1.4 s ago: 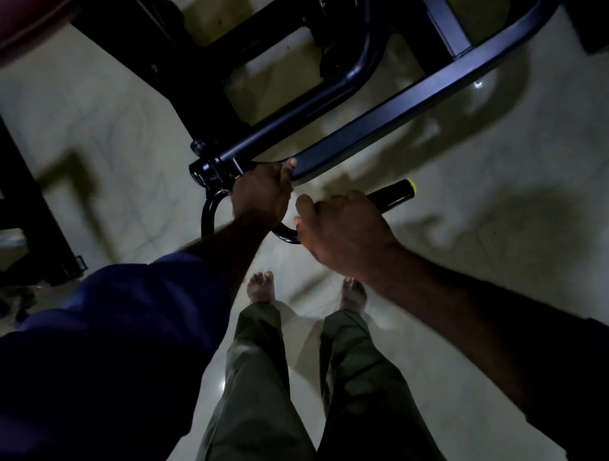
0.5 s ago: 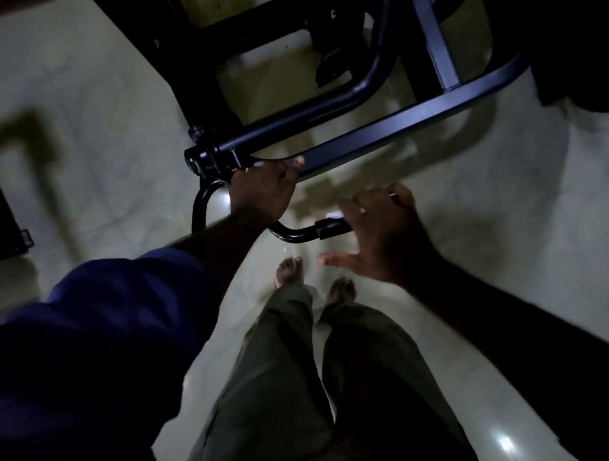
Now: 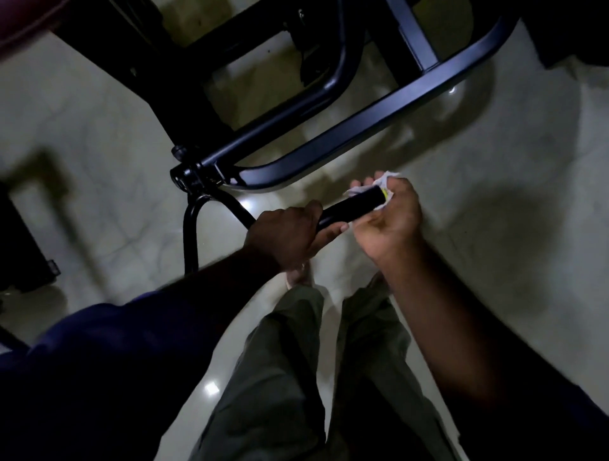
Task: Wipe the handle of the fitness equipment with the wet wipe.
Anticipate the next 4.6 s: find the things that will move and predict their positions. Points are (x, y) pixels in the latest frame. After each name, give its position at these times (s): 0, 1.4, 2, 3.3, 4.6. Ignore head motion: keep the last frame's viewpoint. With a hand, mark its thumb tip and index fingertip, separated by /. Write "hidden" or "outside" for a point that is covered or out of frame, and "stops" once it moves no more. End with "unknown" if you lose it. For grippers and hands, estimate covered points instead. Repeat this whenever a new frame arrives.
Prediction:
white wet wipe: (379, 186) (360, 192) outside hidden hidden
left hand: (343, 230)/(312, 220) (347, 230)/(306, 227) outside unknown
right hand: (378, 181)/(371, 180) (362, 191)/(356, 195) outside unknown

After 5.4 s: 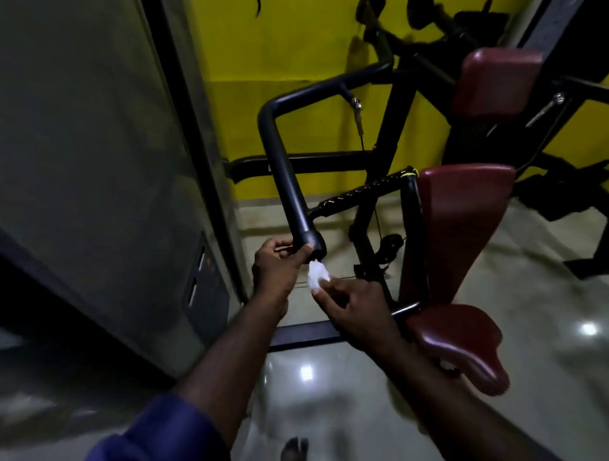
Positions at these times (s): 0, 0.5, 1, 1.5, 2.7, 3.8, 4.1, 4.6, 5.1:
white wet wipe: (319, 276) (316, 264) (366, 286) (416, 307) (410, 206) (405, 182) hidden hidden hidden
left hand: (311, 246)/(295, 246) (310, 248)/(293, 248) (311, 245)/(293, 246) (375, 276)/(357, 283) (371, 284)/(351, 287) (376, 279)/(348, 284) (381, 281)/(351, 283) stops
right hand: (320, 280)/(324, 294) (307, 268)/(308, 281) (324, 291)/(325, 277) (423, 299)/(408, 284) (416, 213)/(414, 200) (399, 177)/(402, 184) (391, 176)/(389, 183) (390, 178)/(390, 184) (427, 177)/(393, 201)

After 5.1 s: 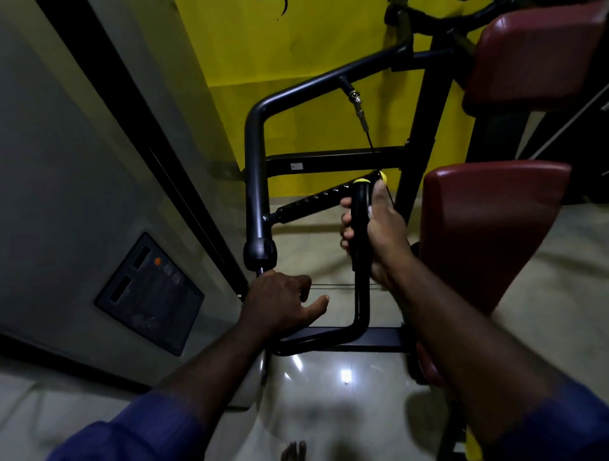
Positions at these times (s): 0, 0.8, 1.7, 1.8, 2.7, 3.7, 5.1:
white wet wipe: hidden (378, 223) (350, 194) (364, 179) (380, 193) (283, 208) hidden
left hand: (327, 297)/(300, 297) (326, 298)/(300, 296) (318, 294)/(298, 299) (317, 293)/(300, 296) (310, 285)/(301, 277) (289, 244)/(248, 222) (288, 239)/(250, 221)
right hand: (379, 182)/(341, 209) (339, 276)/(333, 248) (350, 193)/(338, 192) (366, 185)/(348, 182) (380, 173)/(377, 167) (289, 213)/(289, 205) unknown

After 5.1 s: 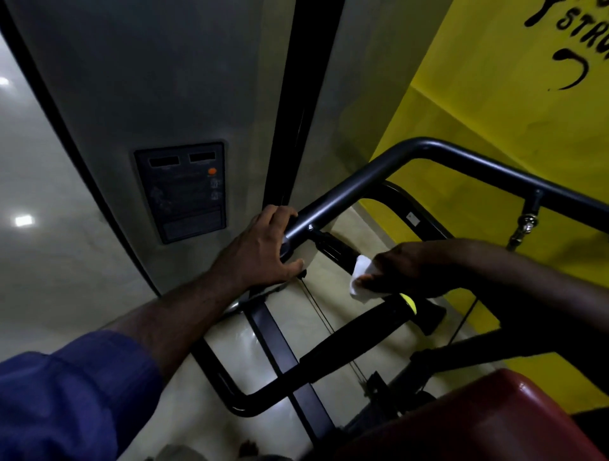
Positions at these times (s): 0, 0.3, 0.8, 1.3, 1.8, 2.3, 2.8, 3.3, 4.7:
white wet wipe: hidden (316, 236) (316, 238) (341, 254) (395, 288) (407, 294) (333, 250) (424, 316) (384, 280)
left hand: (305, 264)/(297, 216) (306, 264)/(297, 216) (301, 259)/(295, 215) (301, 262)/(294, 217) (296, 261)/(292, 217) (289, 259)/(290, 217) (296, 263)/(299, 215) (376, 262)/(358, 265) (367, 177)/(373, 201)

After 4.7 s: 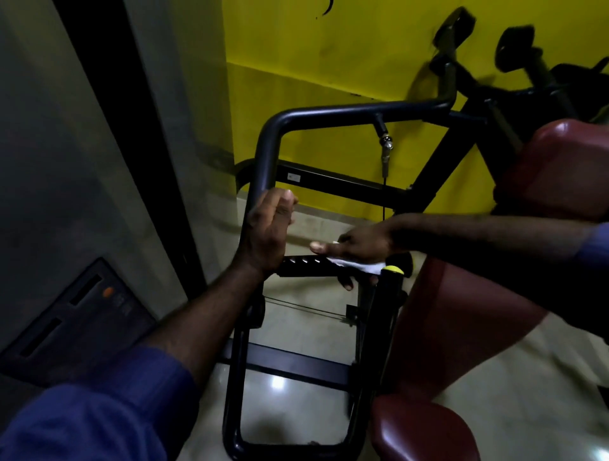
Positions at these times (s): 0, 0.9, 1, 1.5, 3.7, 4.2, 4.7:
white wet wipe: (357, 263) (408, 261) (404, 258) (398, 264) (375, 245) (344, 254) (312, 263)
left hand: (286, 192)/(299, 206) (356, 246)/(331, 254) (374, 246)/(347, 267) (379, 277)/(340, 273) (314, 283)/(299, 251) (288, 276)/(256, 198) (284, 275)/(263, 204)
right hand: (310, 247)/(351, 283) (407, 227)/(396, 243) (406, 227)/(402, 235) (395, 251)/(384, 252) (367, 243)/(376, 255) unknown

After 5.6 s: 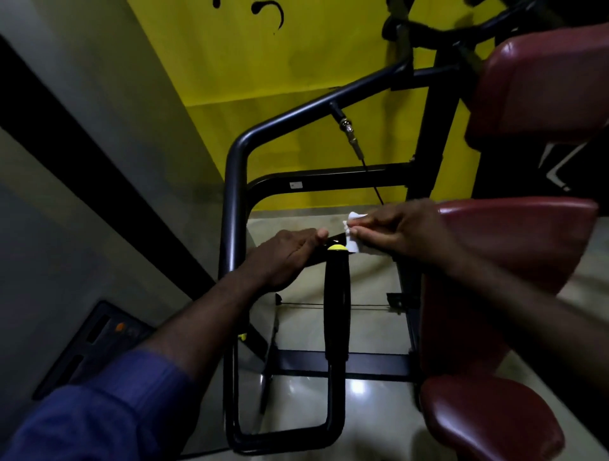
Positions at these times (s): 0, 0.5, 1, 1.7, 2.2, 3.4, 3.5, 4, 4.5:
white wet wipe: (355, 233) (339, 234) (346, 235) (402, 282) hidden outside outside outside outside
left hand: (325, 229)/(324, 256) (333, 234)/(324, 255) (332, 233)/(318, 261) (356, 211)/(366, 217) unknown
right hand: (356, 234)/(351, 220) (345, 224)/(350, 241) (348, 229)/(353, 240) (414, 257)/(400, 282) unknown

